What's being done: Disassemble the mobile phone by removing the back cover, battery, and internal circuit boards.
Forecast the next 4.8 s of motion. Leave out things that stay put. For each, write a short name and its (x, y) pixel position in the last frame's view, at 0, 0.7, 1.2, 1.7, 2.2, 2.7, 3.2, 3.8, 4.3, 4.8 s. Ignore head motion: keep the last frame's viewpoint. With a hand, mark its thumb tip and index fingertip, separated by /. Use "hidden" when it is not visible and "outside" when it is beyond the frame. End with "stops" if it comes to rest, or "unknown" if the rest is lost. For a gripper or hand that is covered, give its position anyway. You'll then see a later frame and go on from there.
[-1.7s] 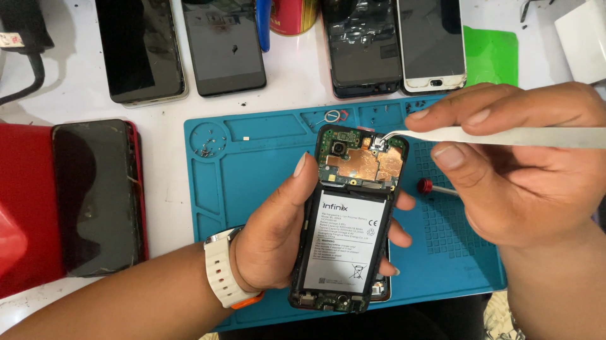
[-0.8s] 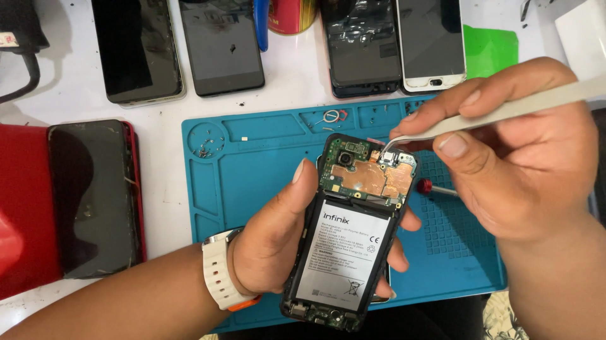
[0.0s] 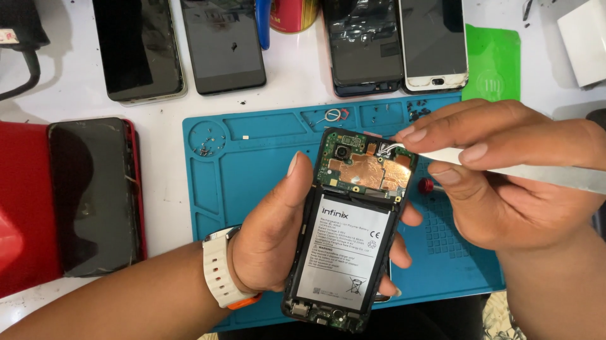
opened Infinix phone: (349, 229) (349, 226) (347, 229) (347, 228) (348, 226) (345, 232) (347, 236) (349, 241) (351, 246) (352, 246)
curved metal tweezers: (507, 166) (509, 141) (513, 156) (485, 125) (504, 154) (493, 125) (469, 110) (474, 105) (472, 97) (480, 98)
green motherboard with copper shield: (365, 167) (362, 164) (362, 164) (361, 163) (359, 162) (359, 164) (363, 172) (371, 179) (376, 187) (379, 189)
left hand: (299, 157)/(412, 195) (298, 158)/(409, 210) (300, 161)/(409, 200) (296, 150)/(409, 215) (296, 155)/(405, 189) (300, 154)/(405, 220) (303, 157)/(407, 219) (315, 162)/(408, 206) (323, 168)/(406, 213) (325, 170)/(412, 200)
right hand: (445, 162)/(482, 155) (447, 148)/(495, 120) (443, 158)/(487, 131) (429, 140)/(460, 116) (439, 154)/(476, 131) (425, 139)/(456, 119) (423, 138)/(435, 113) (425, 135)/(432, 112) (421, 141)/(426, 118) (425, 140)/(430, 119)

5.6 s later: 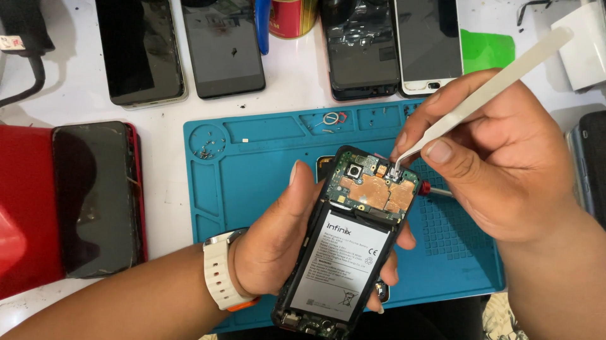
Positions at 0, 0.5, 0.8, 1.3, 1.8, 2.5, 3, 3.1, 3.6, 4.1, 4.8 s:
opened Infinix phone: (347, 245) (344, 238) (344, 236) (346, 236) (352, 250) (351, 250) (351, 252) (351, 255) (346, 256) (350, 261) (332, 257)
curved metal tweezers: (478, 98) (439, 122) (428, 144) (417, 150) stops
red-capped precision screwdriver: (439, 191) (439, 191) (439, 191) (527, 143) (488, 199) (481, 196) (461, 205) (463, 203) (470, 208) (485, 197) (480, 199)
green motherboard with copper shield: (375, 187) (368, 179) (366, 177) (364, 174) (375, 188) (374, 187) (372, 189) (372, 192) (374, 190) (375, 195) (364, 194)
left hand: (299, 166)/(414, 192) (297, 163)/(405, 209) (299, 160)/(404, 198) (298, 159)/(403, 189) (312, 173)/(412, 200) (313, 172)/(412, 199) (314, 177)/(399, 174) (317, 182)/(399, 174) (325, 184)/(397, 172) (371, 216)/(393, 176) (356, 223)/(368, 132)
right hand: (433, 144)/(436, 116) (455, 165)/(459, 159) (447, 163)/(448, 136) (532, 114)/(484, 143) (467, 201)/(440, 166) (465, 196)/(436, 165) (441, 228)/(532, 190) (438, 212)/(517, 192) (443, 229)/(528, 203) (462, 197)/(539, 146) (463, 214)/(481, 169)

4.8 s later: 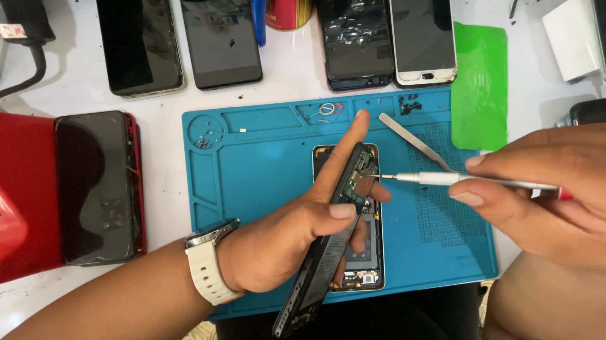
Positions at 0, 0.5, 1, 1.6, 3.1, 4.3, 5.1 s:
opened Infinix phone: (329, 241) (330, 236) (325, 233) (319, 234) (329, 238) (316, 221) (286, 179)
red-capped precision screwdriver: (472, 180) (435, 185) (449, 182) (431, 187) (457, 185) (415, 169) (402, 219)
green motherboard with copper shield: (360, 179) (353, 171) (349, 164) (343, 164) (354, 175) (342, 157) (283, 109)
left hand: (352, 204)/(364, 121) (344, 225)/(357, 117) (339, 225)/(347, 102) (338, 226)/(349, 101) (344, 232)/(360, 114) (339, 205)/(335, 100) (273, 155)/(278, 76)
right hand: (457, 200)/(474, 156) (425, 208)/(442, 176) (417, 212)/(435, 157) (417, 205)/(433, 172) (427, 215)/(438, 166) (427, 182)/(422, 177) (387, 230)/(390, 190)

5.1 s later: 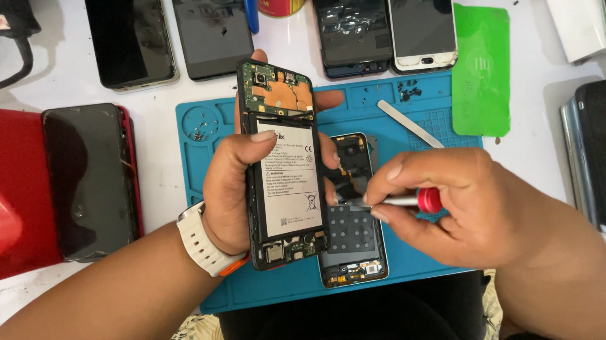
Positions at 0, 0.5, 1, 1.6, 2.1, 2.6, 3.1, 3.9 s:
opened Infinix phone: (283, 165) (280, 161) (279, 158) (293, 166) (316, 179) (332, 190) (335, 188) (343, 193)
curved metal tweezers: (415, 127) (415, 127) (415, 127) (415, 127) (415, 127) (415, 127) (431, 110) (514, 56)
red-capped precision screwdriver: (402, 200) (375, 242) (399, 179) (392, 115) (444, 88) (438, 96) (432, 85) (432, 85)
green motherboard with copper shield: (278, 93) (273, 88) (274, 86) (303, 95) (327, 113) (341, 119) (341, 117) (353, 134)
left hand: (269, 139)/(273, 59) (267, 134)/(304, 87) (260, 133)/(285, 63) (278, 150)/(358, 107) (310, 172)/(365, 125) (320, 171)/(386, 126) (327, 166)/(387, 127) (335, 190)/(392, 137)
right hand: (388, 215)/(391, 173) (372, 252)/(340, 196) (378, 211)/(376, 206) (387, 144)/(407, 143) (444, 99)/(467, 108) (435, 107)/(455, 100) (432, 110)/(425, 114) (465, 109)/outside

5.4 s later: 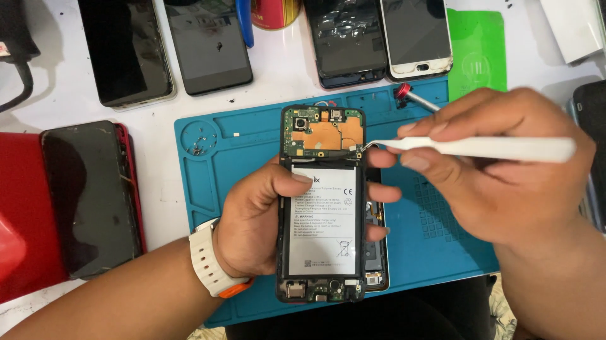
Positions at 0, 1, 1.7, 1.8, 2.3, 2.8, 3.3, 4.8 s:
opened Infinix phone: (322, 204) (319, 196) (320, 197) (322, 198) (335, 215) (334, 220) (335, 226) (328, 216)
curved metal tweezers: (469, 146) (451, 126) (477, 138) (501, 118) (488, 129) (478, 122) (465, 109) (477, 102)
green motherboard with copper shield: (324, 133) (315, 125) (318, 128) (322, 130) (349, 155) (352, 161) (357, 168) (341, 153)
left hand: (309, 183)/(375, 144) (295, 177)/(380, 157) (300, 180)/(377, 154) (308, 184)/(374, 147) (329, 209)/(390, 165) (327, 216)/(394, 178) (328, 217)/(395, 185) (316, 200)/(387, 164)
right hand: (407, 152)/(439, 138) (415, 137)/(441, 117) (435, 142)/(468, 113) (469, 113)/(502, 80) (443, 128)/(480, 87) (430, 127)/(448, 112) (434, 114)/(435, 104) (447, 107)/(448, 102)

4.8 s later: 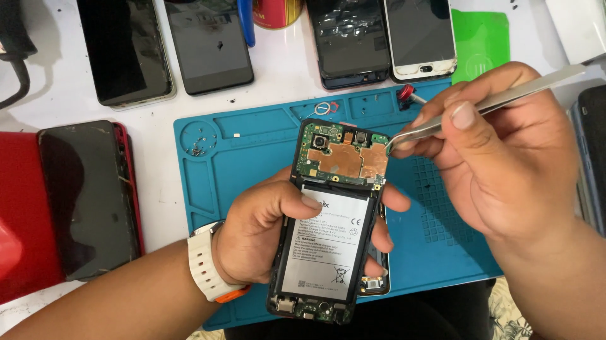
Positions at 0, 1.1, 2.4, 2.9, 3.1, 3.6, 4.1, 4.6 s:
opened Infinix phone: (330, 221) (330, 220) (329, 217) (322, 209) (321, 207) (315, 191) (313, 190) (311, 186)
curved metal tweezers: (485, 106) (462, 104) (455, 130) (508, 183) (493, 200) (516, 127) (453, 128) (459, 132)
green motherboard with copper shield: (345, 157) (347, 156) (362, 141) (376, 196) (368, 196) (358, 175) (351, 171) (346, 176)
left hand: (320, 205)/(391, 168) (320, 207)/(391, 181) (318, 169)/(386, 186) (304, 170)/(363, 148) (324, 211)/(375, 161) (344, 192)/(364, 144) (340, 187)/(357, 143) (328, 162)/(366, 134)
right hand: (454, 111)/(454, 106) (443, 114)/(441, 103) (386, 171)/(406, 132) (412, 195)/(420, 180) (402, 198)/(409, 191) (540, 109)/(449, 132) (439, 137)/(412, 131) (433, 159)/(413, 134)

